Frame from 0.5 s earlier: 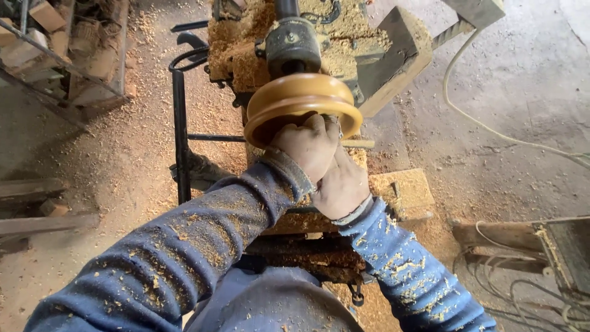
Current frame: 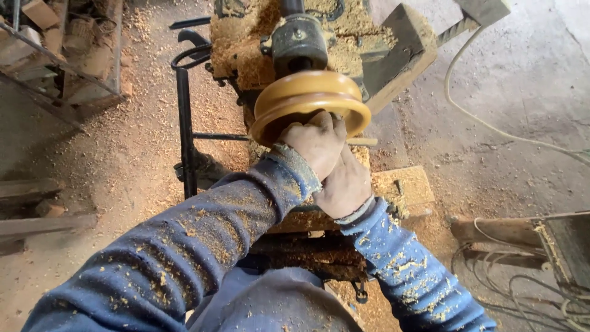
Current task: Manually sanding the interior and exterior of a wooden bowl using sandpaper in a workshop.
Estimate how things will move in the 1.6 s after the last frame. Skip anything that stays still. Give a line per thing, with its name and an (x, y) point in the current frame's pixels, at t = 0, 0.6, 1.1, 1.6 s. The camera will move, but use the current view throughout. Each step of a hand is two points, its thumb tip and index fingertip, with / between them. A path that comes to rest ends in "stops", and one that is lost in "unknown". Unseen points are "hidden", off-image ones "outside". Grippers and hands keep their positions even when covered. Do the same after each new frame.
left hand: (333, 140)/(331, 125) (328, 143)/(328, 130) (325, 144)/(327, 130) (296, 217)/(304, 199)
right hand: (316, 178)/(314, 152) (308, 177)/(308, 146) (302, 177)/(305, 142) (290, 246)/(294, 210)

